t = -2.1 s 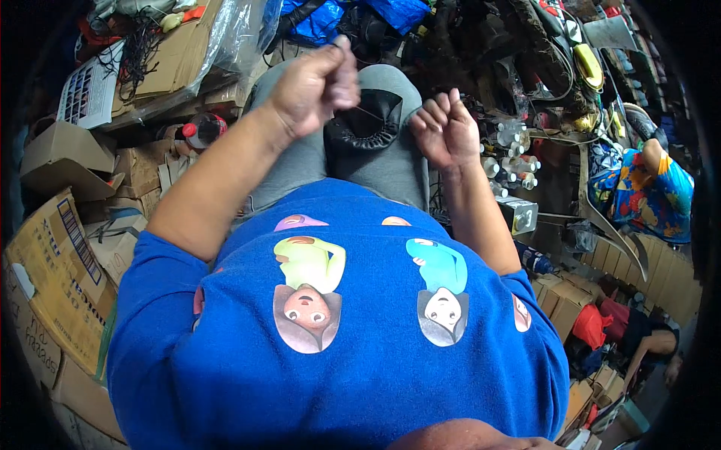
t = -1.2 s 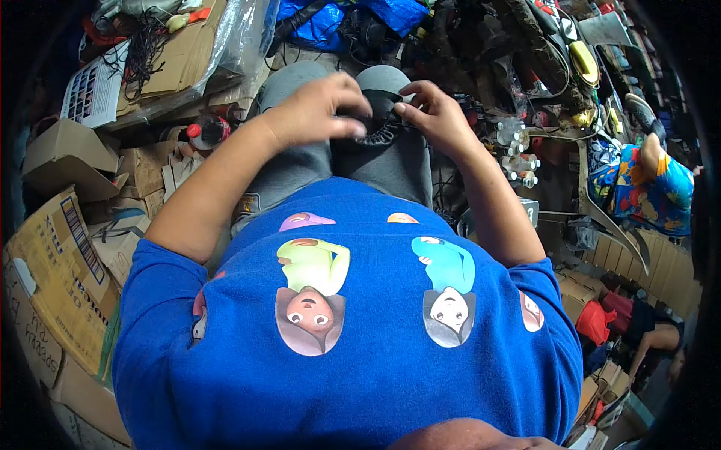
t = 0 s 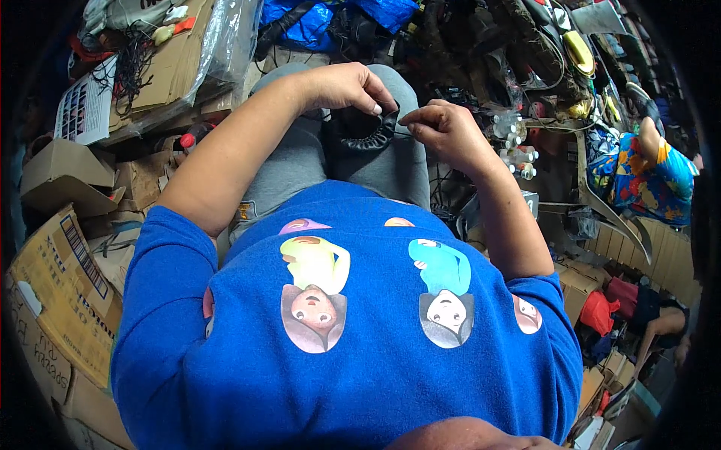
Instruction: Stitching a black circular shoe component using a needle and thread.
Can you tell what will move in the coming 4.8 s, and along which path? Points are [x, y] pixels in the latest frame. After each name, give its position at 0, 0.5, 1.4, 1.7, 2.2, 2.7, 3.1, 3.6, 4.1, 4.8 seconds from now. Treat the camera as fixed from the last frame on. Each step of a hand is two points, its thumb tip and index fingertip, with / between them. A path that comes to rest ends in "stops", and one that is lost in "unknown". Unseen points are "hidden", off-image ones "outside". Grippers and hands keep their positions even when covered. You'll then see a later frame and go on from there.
long black thread: [402, 135] hidden hidden hidden [265, 100] stops
steel sewing needle: [401, 124] [391, 124] [393, 120] [393, 121] [386, 116] stops
left hand: [377, 117]/[393, 111] [377, 114]/[393, 110] [380, 116]/[393, 110] [378, 115]/[391, 109] [352, 97]/[371, 93] [352, 116]/[364, 109] [355, 118]/[368, 115] [360, 119]/[375, 115] [351, 121]/[370, 115] [348, 119]/[368, 115]
right hand: [414, 127]/[407, 121] [409, 137]/[403, 126] [407, 124]/[397, 120] [402, 129]/[397, 122] [402, 134]/[393, 118] stops

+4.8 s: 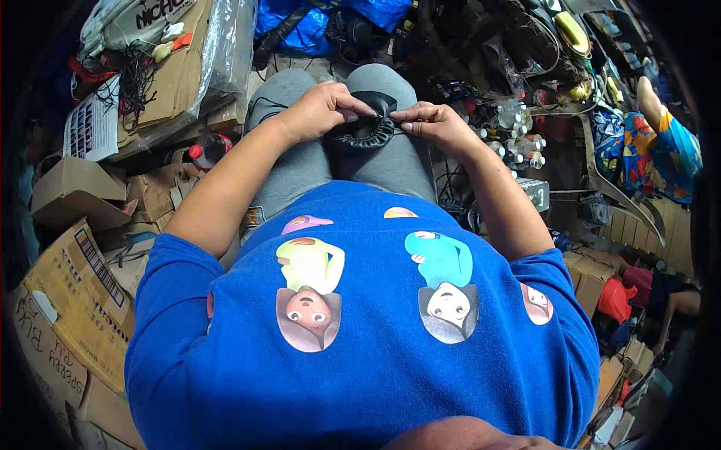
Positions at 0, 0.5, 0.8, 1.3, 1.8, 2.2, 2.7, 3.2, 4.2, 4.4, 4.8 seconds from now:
long black thread: [266, 106] [274, 111] [266, 111] [421, 104] [364, 115] [398, 127] [382, 130] [367, 132] [346, 115] [341, 117] [392, 115]
steel sewing needle: [385, 116] [375, 116] [368, 115] hidden hidden hidden hidden hidden hidden hidden hidden
steel sewing needle: hidden hidden [396, 116] [417, 121] [402, 135] [387, 150] [364, 172] hidden hidden hidden hidden
left hand: [350, 120]/[369, 114] [376, 122]/[377, 115] [356, 119]/[356, 113] [370, 115]/[376, 111] [308, 115]/[318, 112] [333, 76]/[344, 96] [325, 120]/[335, 129] [338, 141]/[339, 143] [277, 121]/[265, 130] [223, 133]/[227, 136] [368, 110]/[370, 96]
right hand: [404, 129]/[392, 118] [391, 122]/[392, 118] [407, 120]/[413, 118] [442, 101]/[443, 96] [422, 121]/[421, 118] [403, 52]/[385, 56] [430, 124]/[421, 107] [404, 101]/[387, 108] [429, 120]/[440, 128] [457, 113]/[460, 121] [413, 98]/[408, 93]

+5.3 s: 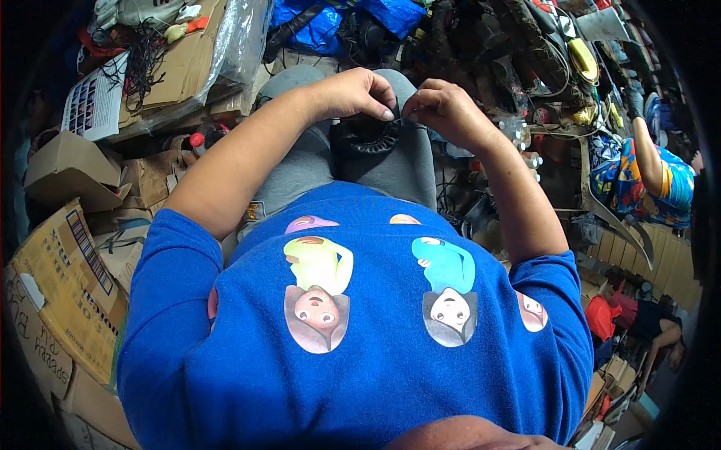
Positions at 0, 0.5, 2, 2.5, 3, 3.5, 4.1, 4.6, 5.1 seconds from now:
long black thread: hidden hidden [364, 116] [423, 138] [366, 105] [338, 101] [272, 105] [272, 105] [418, 129]
left hand: [390, 122]/[391, 114] [384, 126]/[399, 120] [313, 114]/[315, 100] [359, 102]/[364, 92] [327, 51]/[345, 62] [239, 84]/[246, 61] [357, 158]/[370, 141] [392, 121]/[392, 109] [398, 126]/[391, 116]
right hand: [416, 117]/[410, 112] [418, 139]/[406, 128] [410, 134]/[416, 122] [454, 88]/[445, 106] [452, 88]/[446, 112] [465, 138]/[462, 124] [393, 122]/[403, 128] [399, 134]/[409, 146] [446, 142]/[451, 155]

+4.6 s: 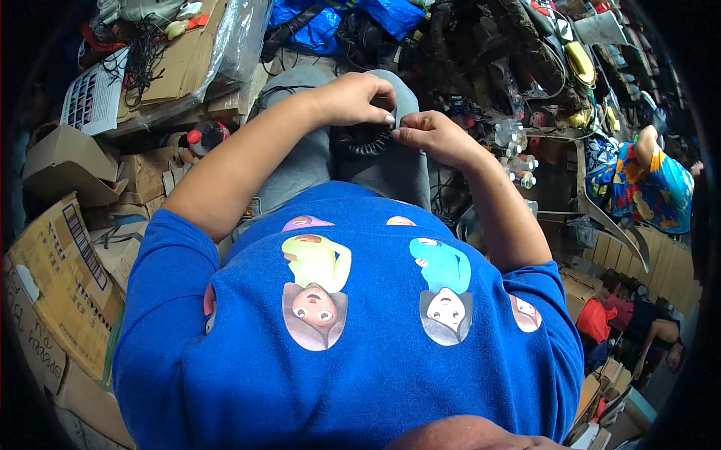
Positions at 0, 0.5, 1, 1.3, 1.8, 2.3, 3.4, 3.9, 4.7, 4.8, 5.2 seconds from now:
long black thread: [279, 90] [412, 126] [403, 136] [403, 136] hidden hidden [278, 98] [278, 98] [286, 97] [286, 97] [413, 124]
steel sewing needle: hidden hidden [399, 131] [400, 131] [394, 130] [397, 130] [389, 127] [388, 128] [372, 123] [373, 124] hidden
left hand: [388, 120]/[388, 109] [393, 126]/[387, 116] [383, 123]/[395, 119] [383, 122]/[396, 119] [392, 121]/[398, 117] [383, 124]/[394, 120] [358, 122]/[372, 117] [366, 126]/[380, 121] [358, 123]/[356, 119] [358, 125]/[360, 120] [373, 125]/[378, 121]
right hand: [394, 134]/[404, 146] [441, 142]/[446, 154] [422, 146]/[410, 133] [421, 143]/[409, 132] [416, 142]/[405, 129] [409, 137]/[400, 132] [420, 140]/[399, 128] [411, 142]/[395, 130] [410, 130]/[417, 129] [412, 137]/[416, 131] [443, 125]/[444, 124]

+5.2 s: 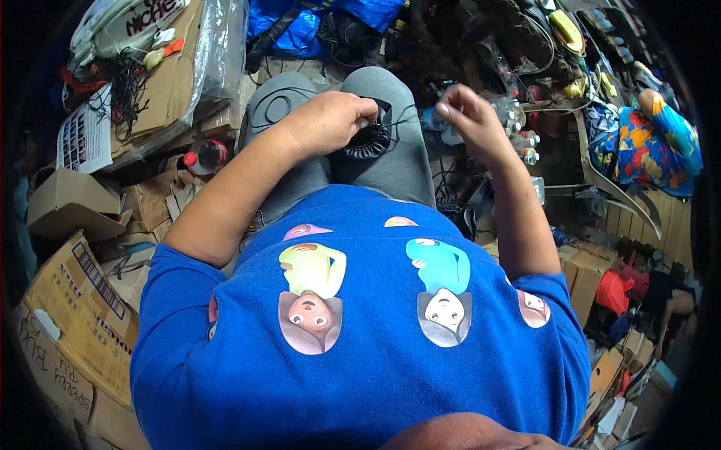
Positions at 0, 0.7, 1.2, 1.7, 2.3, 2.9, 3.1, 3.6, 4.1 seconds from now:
long black thread: [406, 118] [360, 121] [346, 120] [326, 118] [360, 121] [433, 145] [433, 147] hidden hidden
left hand: [365, 123]/[370, 119] [295, 123]/[307, 117] [380, 129]/[377, 162] unknown
right hand: [436, 115]/[438, 113] [422, 122]/[420, 122] [409, 78]/[387, 93] [542, 197]/[544, 192] [426, 130]/[431, 142] [417, 126]/[414, 117] [418, 128]/[414, 121] [410, 146]/[405, 134] [414, 130]/[401, 130]

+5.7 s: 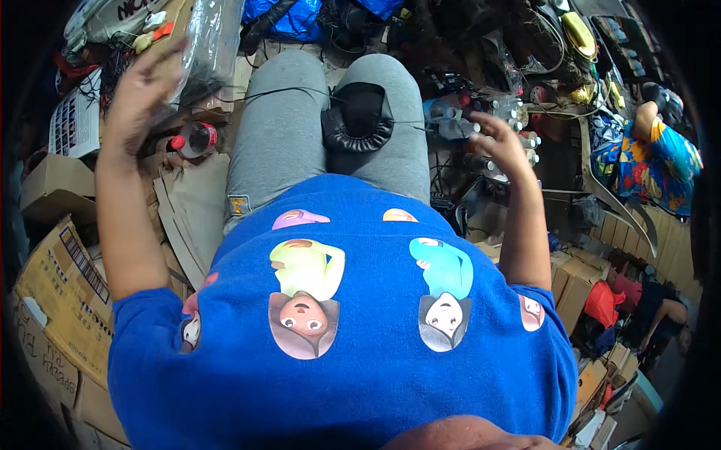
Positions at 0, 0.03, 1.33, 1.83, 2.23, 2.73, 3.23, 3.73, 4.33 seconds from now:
black leather shoe upper with gathered edge: [359, 119] [359, 119] [399, 132] [363, 134] [364, 128] [370, 129] [373, 130] [372, 129] [376, 121]
long black thread: [315, 92] [302, 90] [264, 91] [264, 91] [426, 127] [408, 138] hidden hidden [278, 82]
left hand: [183, 64]/[189, 36] [182, 65]/[187, 37] [366, 167]/[384, 147] [394, 112]/[397, 101] [396, 116]/[391, 110] [392, 115]/[403, 114] [396, 115]/[404, 114] [388, 119]/[401, 116] [341, 104]/[367, 100]
right hand: [471, 133]/[471, 117] [468, 125]/[469, 107] [418, 130]/[425, 147] [392, 136]/[400, 147] [458, 146]/[454, 149] [419, 137]/[412, 126] [411, 138]/[410, 130] [415, 136]/[407, 128] [411, 144]/[405, 130]

